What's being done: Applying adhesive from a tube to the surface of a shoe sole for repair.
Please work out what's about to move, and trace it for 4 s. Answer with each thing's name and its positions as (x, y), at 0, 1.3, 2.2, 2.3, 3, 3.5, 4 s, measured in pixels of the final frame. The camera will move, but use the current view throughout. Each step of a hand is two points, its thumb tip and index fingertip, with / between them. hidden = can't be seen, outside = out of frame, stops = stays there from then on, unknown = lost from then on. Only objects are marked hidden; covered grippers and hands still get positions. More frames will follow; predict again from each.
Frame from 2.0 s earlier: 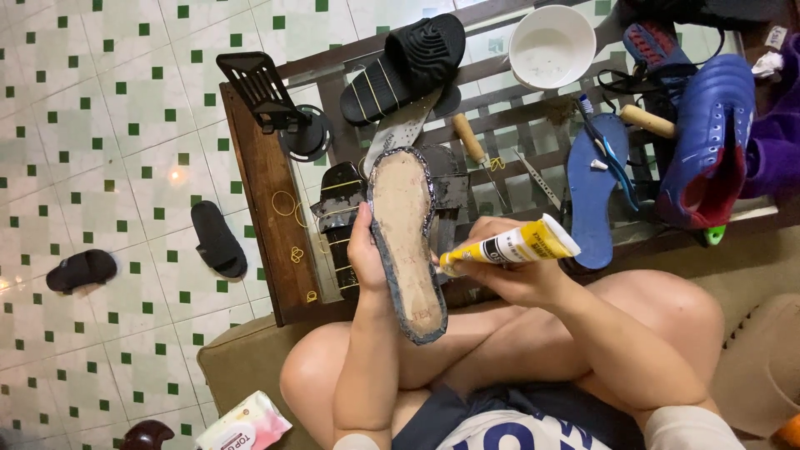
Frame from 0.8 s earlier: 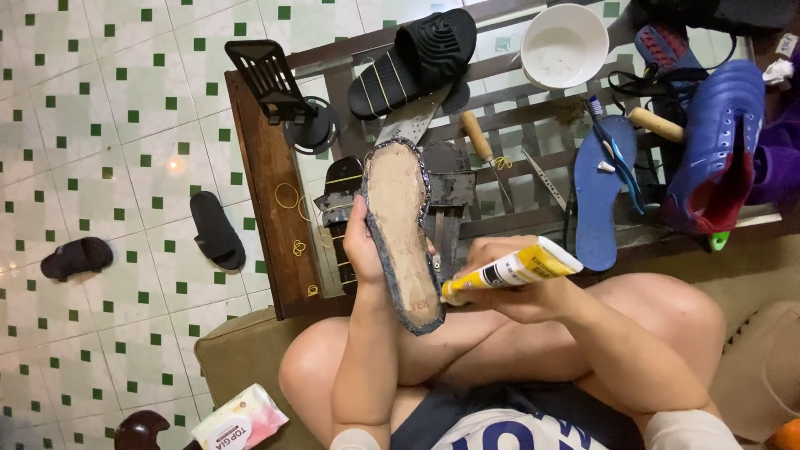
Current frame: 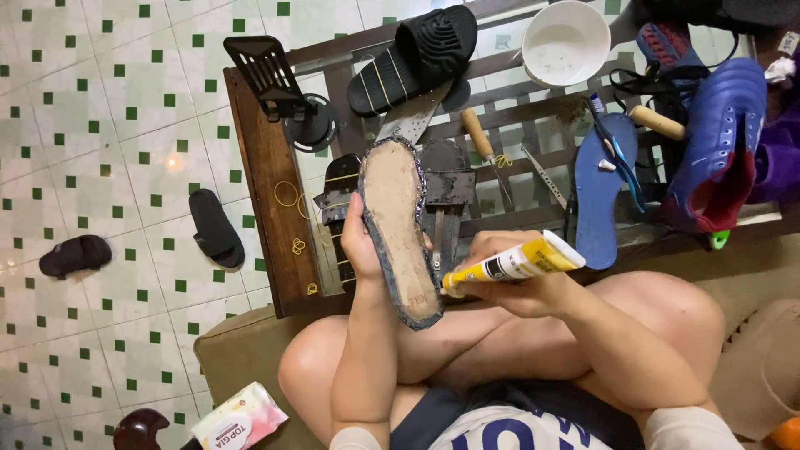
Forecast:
tan shoe sole with dark edging: (399, 229) (427, 234) (425, 234) (425, 234) (419, 230) (415, 228) (413, 226)
yellow and white adhesive tube: (518, 262) (498, 272) (495, 277) (496, 284) (493, 283) (500, 272) (490, 281)
left hand: (351, 191)/(393, 188) (391, 195)/(415, 177) (392, 196)/(416, 181) (390, 193)/(415, 184) (380, 188)/(416, 195) (377, 187)/(407, 194) (372, 185)/(408, 191)
right hand: (458, 288)/(460, 280) (442, 290)/(446, 281) (441, 295)/(446, 288) (445, 299)/(449, 293) (442, 302)/(444, 297) (445, 294)/(446, 284) (439, 302)/(443, 294)

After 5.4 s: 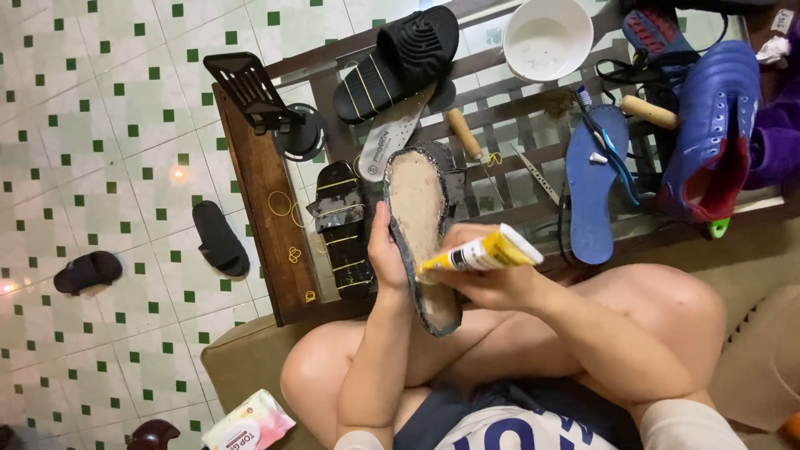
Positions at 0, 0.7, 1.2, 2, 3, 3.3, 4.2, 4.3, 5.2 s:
tan shoe sole with dark edging: (421, 236) (421, 238) (420, 237) (430, 241) (440, 254) (442, 255) (447, 253) stops
yellow and white adhesive tube: (485, 252) (485, 267) (485, 273) (496, 238) (494, 233) (499, 230) (512, 206) (513, 206) (517, 199)
left hand: (383, 197)/(406, 185) (383, 199)/(408, 187) (383, 200)/(407, 185) (387, 200)/(412, 191) (395, 200)/(426, 195) (399, 208)/(427, 205) (410, 215)/(435, 206) (411, 217)/(435, 208) (415, 227)/(437, 212)
right hand: (434, 276)/(441, 269) (433, 287)/(441, 286) (434, 290)/(438, 285) (440, 260)/(447, 256) (440, 247)/(450, 247) (442, 242)/(452, 242) (450, 215)/(462, 210) (450, 214)/(465, 208) (463, 192)/(476, 194)

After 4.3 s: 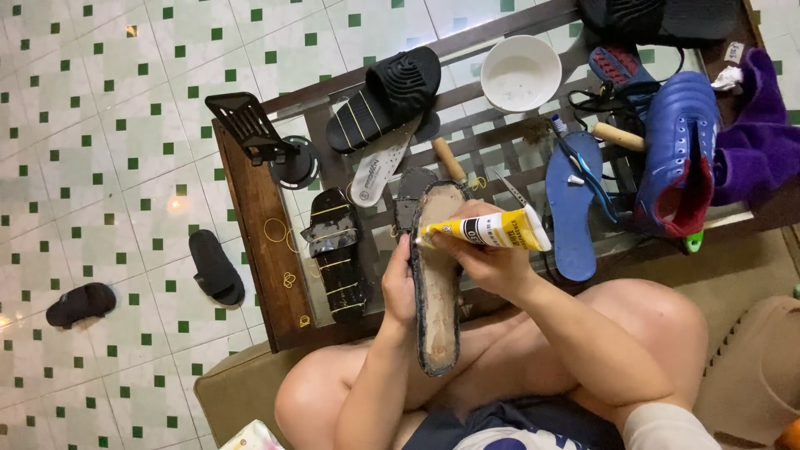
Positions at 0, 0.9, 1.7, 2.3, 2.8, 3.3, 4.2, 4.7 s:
yellow and white adhesive tube: (491, 229) (495, 222) (497, 225) (497, 222) (489, 240) (487, 241) (483, 247) (526, 227)
left hand: (402, 241)/(425, 233) (407, 251)/(427, 236) (409, 245)/(443, 241) (404, 244)/(444, 257) (409, 248)/(423, 236) (397, 241)/(433, 249) (424, 247)/(411, 226) (393, 238)/(433, 251)
right hand: (435, 238)/(448, 232) (445, 217)/(458, 219) (448, 219)/(456, 219) (443, 220)/(456, 219) (433, 242)/(444, 242) (431, 248)/(444, 247) (430, 257)/(440, 256) (466, 236)/(475, 234)

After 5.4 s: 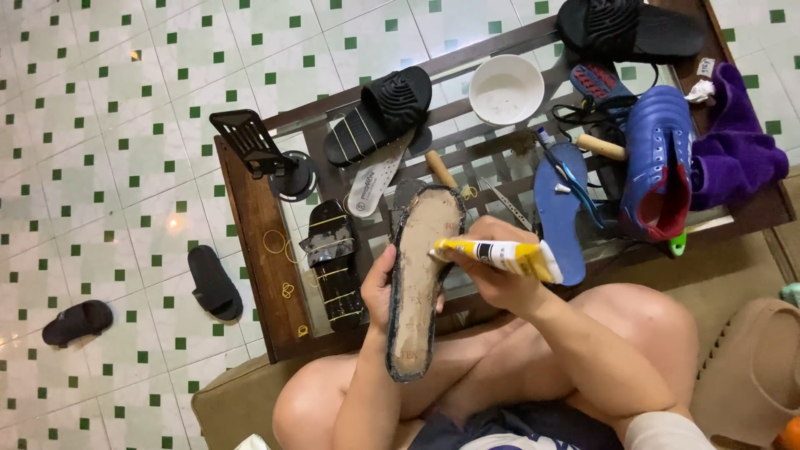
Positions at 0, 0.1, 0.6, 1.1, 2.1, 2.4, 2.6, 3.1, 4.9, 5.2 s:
tan shoe sole with dark edging: (418, 280) (417, 282) (461, 293) (457, 292) (455, 296) (454, 297) (458, 299) (456, 297) (454, 303) (446, 307)
yellow and white adhesive tube: (502, 255) (506, 240) (531, 246) (544, 220) (542, 232) (541, 233) (529, 242) (536, 238) (546, 241) (538, 259)
left hand: (385, 248)/(422, 248) (387, 247)/(423, 249) (445, 252)/(470, 270) (428, 260)/(466, 275) (420, 276)/(457, 262) (423, 273)/(458, 258) (427, 273)/(462, 255) (428, 269)/(464, 256) (432, 251)/(468, 267) (416, 255)/(456, 273)
right hand: (448, 249)/(462, 255) (449, 240)/(463, 244) (485, 266)/(479, 249) (479, 240)/(485, 230) (486, 224)/(490, 219) (486, 226)/(490, 222) (469, 235)/(478, 228) (481, 226)/(485, 227) (515, 226)/(525, 228) (462, 237)/(468, 247)

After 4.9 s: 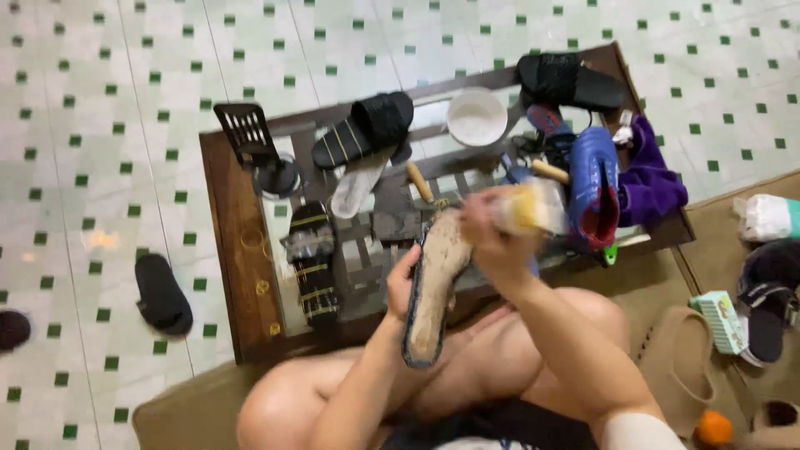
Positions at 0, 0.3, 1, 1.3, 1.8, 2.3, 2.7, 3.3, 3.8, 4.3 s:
tan shoe sole with dark edging: (432, 285) (424, 290) (406, 272) (407, 270) (410, 270) (418, 270) (419, 271) (416, 268) (412, 264) (408, 261)
yellow and white adhesive tube: (521, 209) (519, 216) (485, 240) (471, 244) (484, 244) (484, 257) (475, 266) (480, 264) (479, 270) (479, 276)
left hand: (415, 238)/(445, 253) (399, 242)/(434, 259) (376, 238)/(399, 239) (380, 239)/(400, 232) (378, 242)/(416, 240) (388, 243)/(426, 239) (387, 239)/(418, 235) (391, 238)/(416, 230) (381, 233)/(401, 227) (378, 231)/(403, 230)
right hand: (498, 197)/(505, 199) (460, 199)/(463, 209) (437, 260)/(446, 248) (424, 264)/(434, 245) (431, 261)/(438, 246) (435, 263)/(444, 251) (431, 267)/(440, 260) (437, 263)/(446, 264) (428, 280)/(438, 266) (430, 281)/(429, 265)

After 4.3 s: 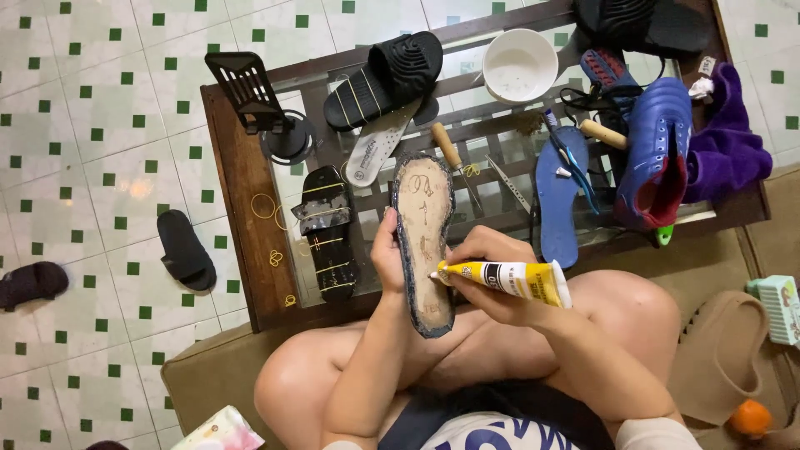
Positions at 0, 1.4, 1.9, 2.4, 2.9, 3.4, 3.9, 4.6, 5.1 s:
yellow and white adhesive tube: (509, 278) (498, 301) (500, 285) (526, 278) (525, 277) (515, 282) (513, 292) (504, 311) (506, 318)
right hand: (450, 279)/(450, 262) (455, 306)/(451, 278) (448, 299)/(448, 279) (477, 281)/(458, 262) (473, 282)/(488, 286) (463, 284)/(474, 293) (461, 298)/(473, 307) (446, 306)/(465, 322) (449, 314)/(469, 330)

